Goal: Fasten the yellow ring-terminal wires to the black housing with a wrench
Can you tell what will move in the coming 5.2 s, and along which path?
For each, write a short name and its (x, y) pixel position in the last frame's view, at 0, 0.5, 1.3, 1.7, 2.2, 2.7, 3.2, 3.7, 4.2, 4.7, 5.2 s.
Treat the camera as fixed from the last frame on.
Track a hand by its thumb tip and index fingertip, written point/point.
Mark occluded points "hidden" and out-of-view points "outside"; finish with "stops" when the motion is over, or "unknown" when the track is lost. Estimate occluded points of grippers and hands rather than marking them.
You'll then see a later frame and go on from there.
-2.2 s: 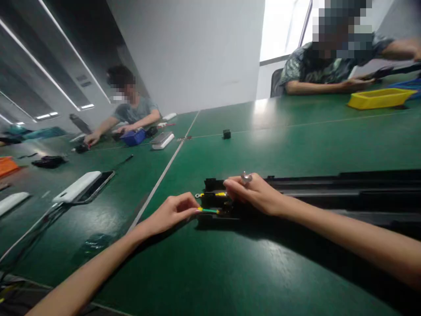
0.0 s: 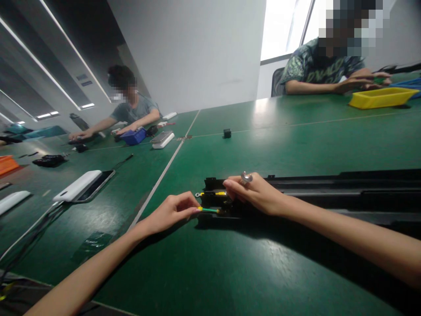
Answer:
right hand: (223, 183)/(235, 200) (223, 182)/(234, 201) (223, 184)/(235, 202) (223, 183)/(235, 201) (223, 184)/(234, 203) (222, 186)/(233, 203) (223, 187)/(236, 206) (223, 186)/(237, 203) (221, 193)/(234, 209) (222, 188)/(236, 204) (223, 188)/(235, 204)

